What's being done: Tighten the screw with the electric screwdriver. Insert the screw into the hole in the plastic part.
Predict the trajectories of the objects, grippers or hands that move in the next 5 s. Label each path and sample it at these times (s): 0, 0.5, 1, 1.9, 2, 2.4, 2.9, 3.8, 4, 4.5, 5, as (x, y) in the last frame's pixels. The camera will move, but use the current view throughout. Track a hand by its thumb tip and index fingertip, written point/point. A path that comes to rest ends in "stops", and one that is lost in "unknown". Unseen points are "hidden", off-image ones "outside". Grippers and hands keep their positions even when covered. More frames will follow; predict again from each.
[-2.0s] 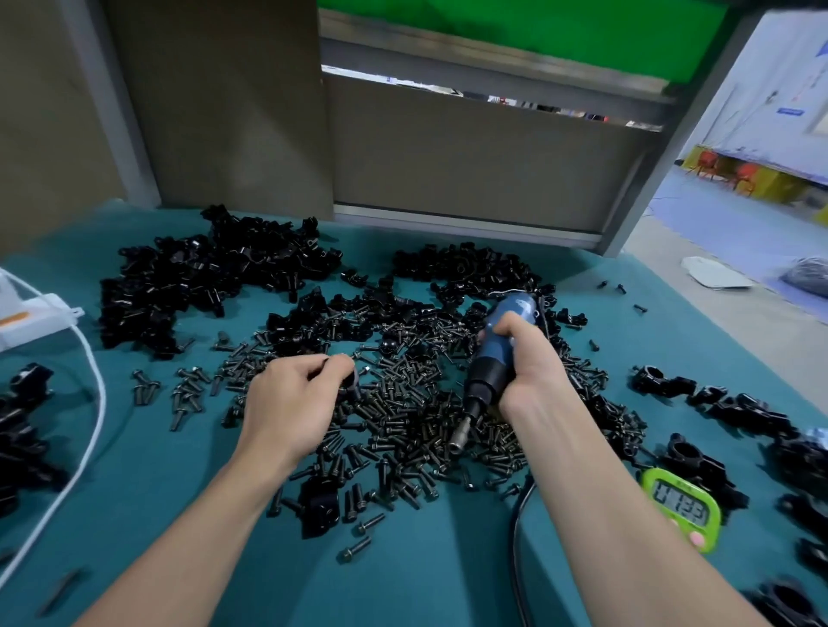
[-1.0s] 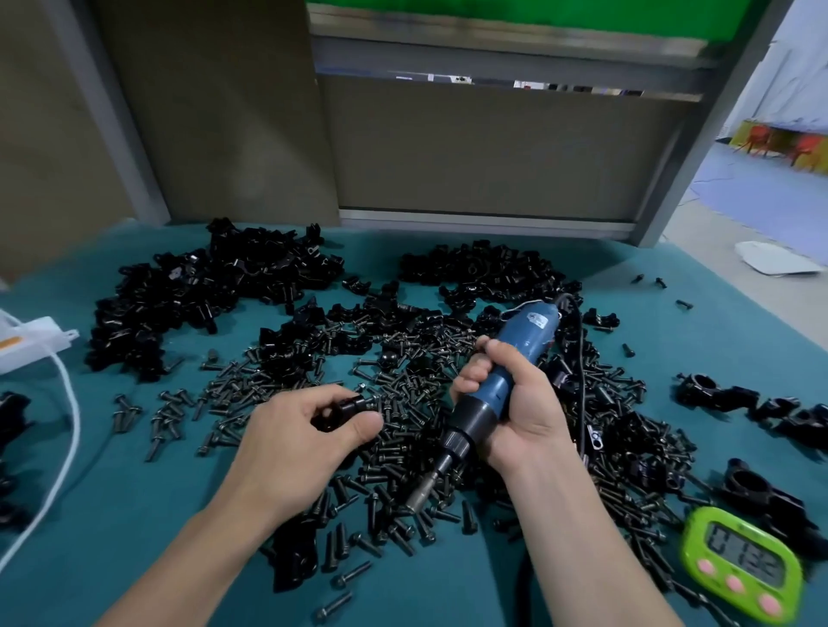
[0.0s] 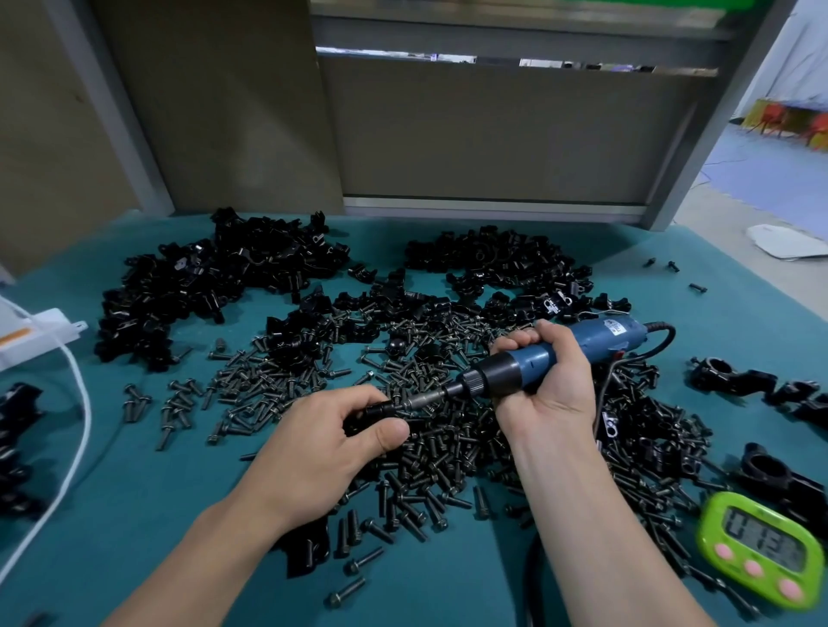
blue electric screwdriver: (534, 363) (531, 365) (521, 366) (517, 367) (516, 366) (516, 367) (518, 363) (520, 357) (514, 358) (466, 364) (503, 343)
black plastic clamp: (370, 416) (362, 411) (359, 417) (358, 420) (357, 418) (360, 420) (358, 402) (342, 410) (301, 378) (326, 382) (346, 362)
left hand: (410, 419)/(392, 427) (403, 411)/(376, 433) (399, 424)/(373, 435) (400, 426)/(380, 430) (399, 425)/(380, 431) (402, 426)/(382, 432) (396, 399)/(342, 452) (349, 374)/(359, 415) (294, 344)/(315, 379) (318, 353)/(339, 368) (363, 370)/(363, 336)
right hand: (522, 319)/(535, 325) (520, 320)/(529, 329) (507, 325)/(521, 331) (503, 325)/(518, 330) (502, 324)/(516, 329) (503, 324)/(516, 329) (510, 320)/(520, 320) (522, 316)/(524, 310) (523, 325)/(519, 315) (464, 333)/(486, 349) (410, 345)/(417, 330)

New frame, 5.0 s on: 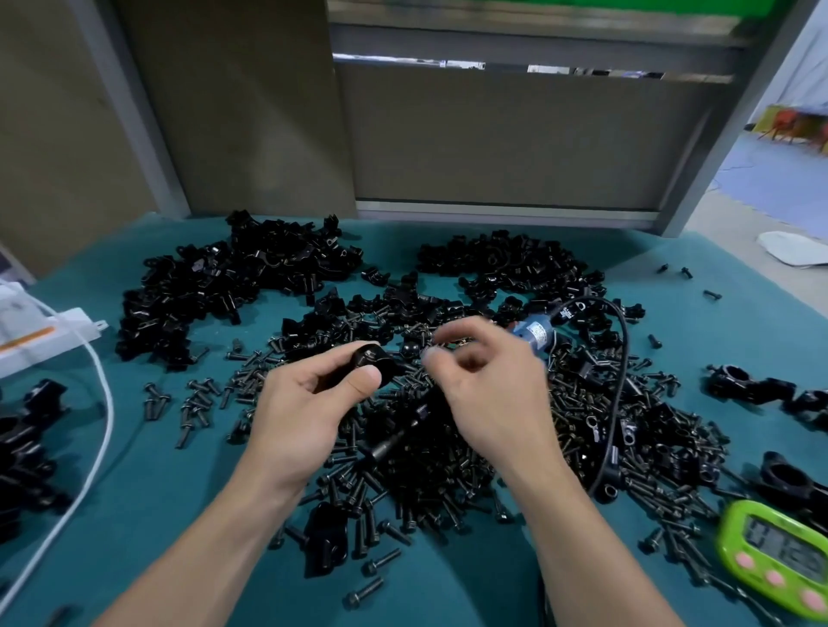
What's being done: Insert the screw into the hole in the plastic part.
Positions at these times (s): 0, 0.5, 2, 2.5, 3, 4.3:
black plastic clamp: (366, 363) (386, 355) outside hidden hidden hidden
left hand: (382, 372)/(383, 338) (381, 369)/(397, 333) outside outside (216, 355)/(224, 338) (403, 376)/(411, 355)
right hand: (427, 348)/(434, 332) (387, 377)/(392, 355) outside (8, 384)/outside (232, 323)/(221, 281) (412, 374)/(393, 358)

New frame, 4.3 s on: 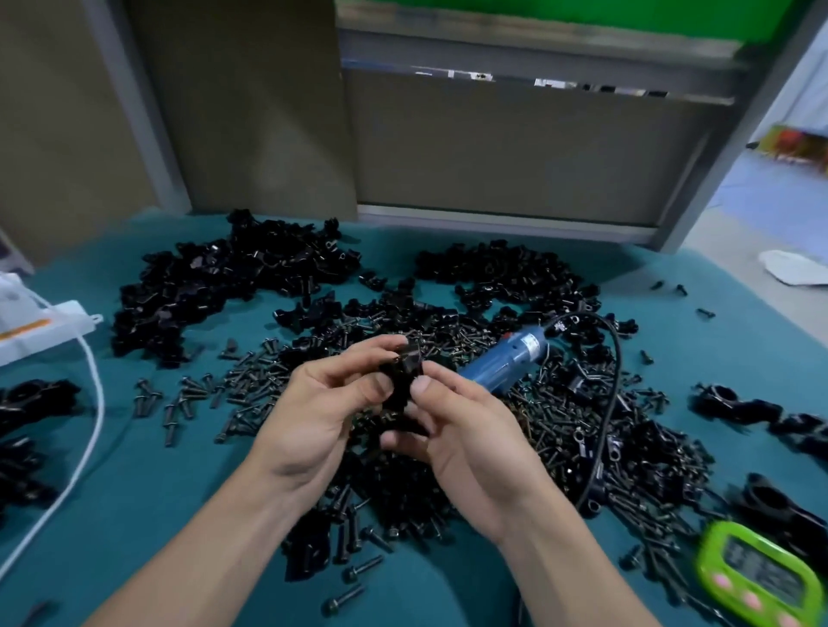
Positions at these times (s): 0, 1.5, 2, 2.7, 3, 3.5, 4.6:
black plastic clamp: (402, 375) (412, 401) (450, 437) (361, 379) (364, 380) (368, 386) (388, 367)
small black plastic clamp half: hidden hidden hidden (421, 371) (415, 372) (410, 371) (404, 362)
left hand: (392, 383)/(401, 363) (415, 395)/(452, 391) (456, 431)/(478, 418) (393, 386)/(391, 366) (403, 374)/(405, 371) (379, 431)/(405, 373) (398, 367)/(401, 338)
right hand: (402, 382)/(383, 365) (562, 355)/(551, 351) (602, 437)/(577, 433) (433, 376)/(432, 354) (427, 376)/(418, 356) (410, 399)/(415, 353) (395, 393)/(406, 354)

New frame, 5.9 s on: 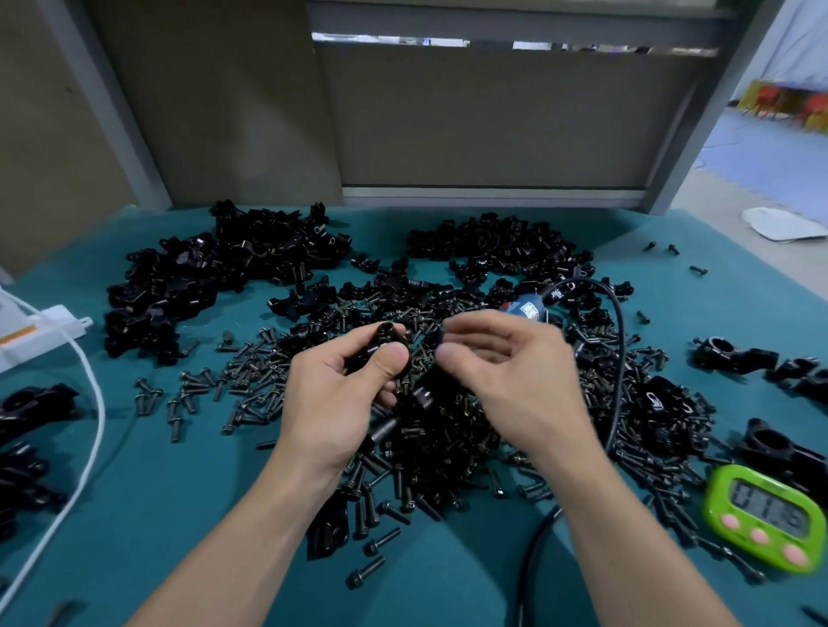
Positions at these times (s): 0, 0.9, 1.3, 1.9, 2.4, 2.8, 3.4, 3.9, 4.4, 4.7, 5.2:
blue electric screwdriver: (521, 309) (521, 309) (521, 309) (521, 309) (521, 309) (521, 309) (521, 309) (521, 309) (521, 309) (521, 309) (465, 352)
black plastic clamp: (376, 346) (375, 358) (392, 369) (400, 369) (395, 369) (396, 372) (396, 370) (397, 370) (397, 372) (401, 369) (334, 334)
small black plastic clamp half: (389, 335) (391, 343) (410, 356) (420, 356) (415, 357) (415, 360) (413, 357) (414, 358) (416, 359) (418, 357) (340, 319)
dark metal screw: hidden hidden (478, 366) (430, 370) (426, 372) (432, 372) (426, 369) (429, 369) (427, 371) hidden hidden
left hand: (403, 345)/(405, 322) (406, 356)/(386, 326) (426, 379)/(414, 342) (436, 378)/(433, 346) (434, 383)/(428, 344) (429, 388)/(424, 342) (428, 384)/(423, 347) (425, 386)/(416, 341) (428, 384)/(433, 352) (430, 384)/(422, 339) (350, 321)/(318, 307)
right hand: (436, 352)/(440, 331) (539, 358)/(519, 359) (482, 375)/(482, 357) (430, 375)/(441, 366) (424, 371)/(434, 370) (436, 350)/(430, 374) (431, 366)/(424, 368) (433, 370)/(430, 371) (433, 361)/(430, 376) (436, 338)/(442, 391) (475, 332)/(483, 360)

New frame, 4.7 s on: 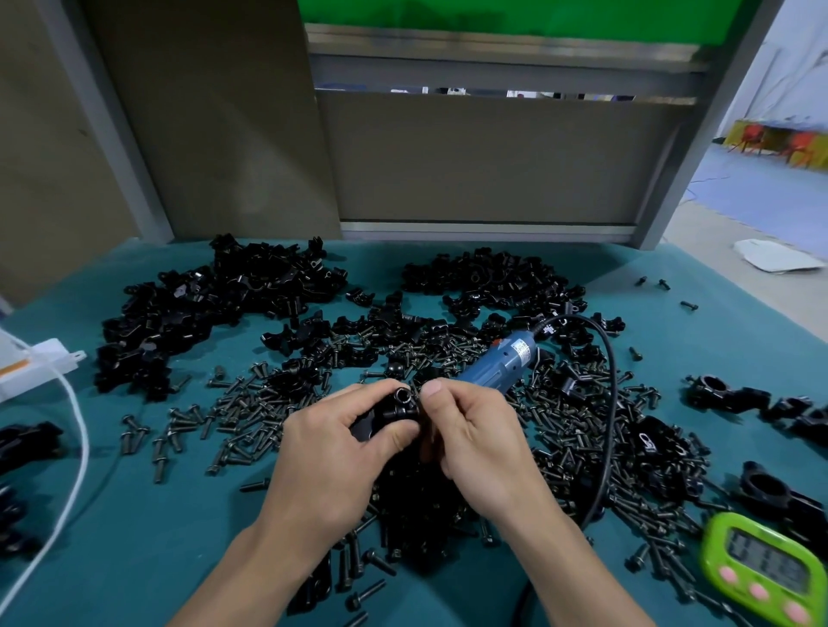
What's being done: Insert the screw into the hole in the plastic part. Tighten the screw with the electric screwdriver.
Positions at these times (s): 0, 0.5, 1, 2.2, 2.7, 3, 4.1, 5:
blue electric screwdriver: (484, 372) (453, 395) (466, 389) (531, 384) (526, 387) (530, 386) (526, 386) (523, 385)
black plastic clamp: (387, 411) (321, 373) (327, 378) (373, 427) (378, 437) stops
small black plastic clamp half: (404, 398) (327, 358) (325, 359) (388, 415) (394, 427) (393, 420) (383, 421) (382, 419)
left hand: (416, 427)/(408, 380) (336, 362)/(307, 345) (322, 359)/(328, 361) (403, 439)/(398, 414) (410, 463)/(408, 430) (404, 448)/(409, 427) (398, 452)/(401, 433) (399, 455)/(392, 450)
right hand: (422, 380)/(428, 434) (463, 370)/(472, 398) (446, 377)/(470, 378) (522, 338)/(531, 342) (519, 342)/(526, 346) (524, 342)/(532, 349) (536, 337)/(529, 351) (517, 339)/(526, 347)

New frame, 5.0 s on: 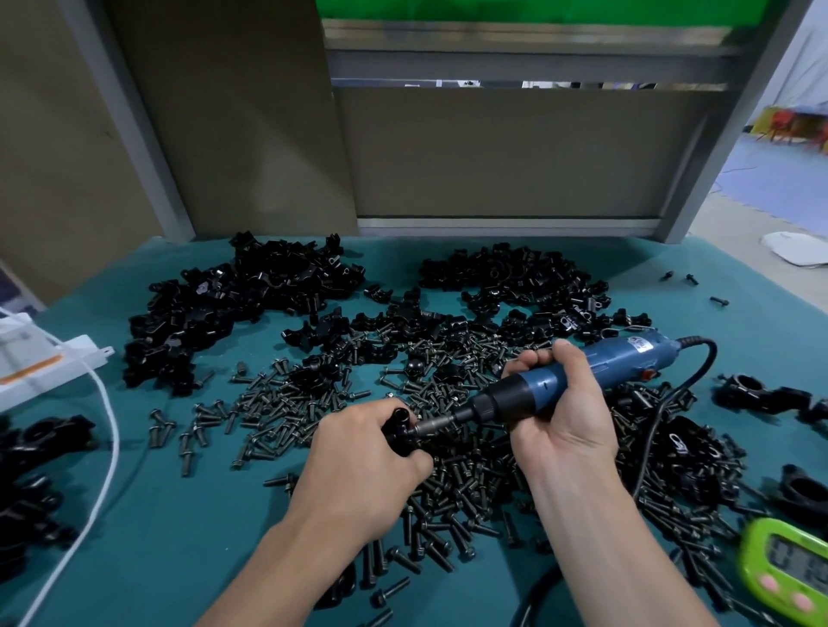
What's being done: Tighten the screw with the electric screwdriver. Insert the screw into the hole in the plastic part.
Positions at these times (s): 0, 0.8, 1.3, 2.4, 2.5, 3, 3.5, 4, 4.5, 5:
blue electric screwdriver: (546, 385) (534, 386) (530, 388) (577, 375) (574, 372) (521, 361) (491, 381) (488, 389) stops
black plastic clamp: (401, 432) (393, 431) (393, 430) (367, 410) (349, 396) (351, 387) (338, 384) (351, 391) (397, 413) (407, 411)
small black plastic clamp half: (402, 419) (391, 420) (391, 420) (364, 403) (348, 389) (341, 382) (331, 378) (346, 385) (410, 409) (418, 405)
dark metal screw: hidden hidden hidden hidden hidden hidden hidden hidden (472, 397) (443, 407)
left hand: (419, 454)/(413, 449) (410, 456)/(411, 444) (407, 455)/(415, 439) (403, 436)/(407, 417) (390, 414)/(391, 395) (375, 396)/(370, 370) (370, 381)/(359, 368) (383, 398)/(367, 363) (430, 435)/(422, 402) (445, 438)/(432, 404)
right hand: (539, 337)/(548, 345) (522, 342)/(534, 348) (519, 342)/(531, 348) (576, 328)/(571, 325) (581, 331)/(569, 330) (496, 348)/(528, 357) (526, 358)/(522, 368) (485, 463)/(470, 469) (476, 413)/(487, 393) (450, 412)/(456, 408)

